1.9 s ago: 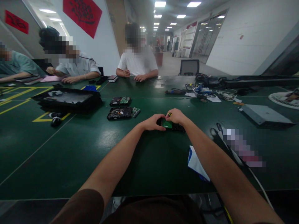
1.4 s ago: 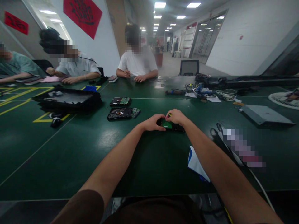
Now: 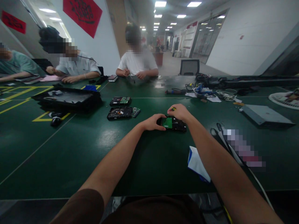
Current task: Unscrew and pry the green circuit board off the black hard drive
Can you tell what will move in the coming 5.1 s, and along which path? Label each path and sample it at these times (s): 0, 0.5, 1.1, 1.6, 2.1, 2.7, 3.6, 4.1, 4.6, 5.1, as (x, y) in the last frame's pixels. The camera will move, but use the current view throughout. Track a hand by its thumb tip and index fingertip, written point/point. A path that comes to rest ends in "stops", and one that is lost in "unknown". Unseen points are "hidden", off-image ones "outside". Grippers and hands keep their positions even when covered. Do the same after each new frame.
yellow and black screwdriver: (174, 109) (188, 99) (195, 101) (178, 95) (170, 99) (172, 97) (171, 102) (172, 107) (172, 107) (169, 102)
right hand: (168, 113)/(169, 112) (175, 98)/(177, 97) (185, 86)/(186, 86) (171, 85)/(171, 80) (165, 94)/(166, 87) (169, 93)/(170, 87) (167, 99)/(167, 95) (170, 104)/(170, 101) (170, 103)/(170, 101) (166, 98)/(166, 96)

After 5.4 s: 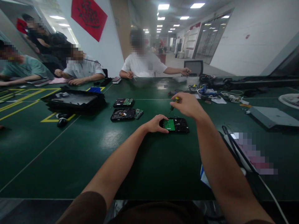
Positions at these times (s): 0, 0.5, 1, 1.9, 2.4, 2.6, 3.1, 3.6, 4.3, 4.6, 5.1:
right hand: (171, 103)/(171, 100) (173, 106)/(173, 104) (172, 108)/(171, 106) (171, 107)/(171, 106) (169, 106)/(170, 108) (169, 103)/(169, 108) (171, 102)/(171, 106) (172, 103)/(172, 105) (171, 101)/(170, 105) stops

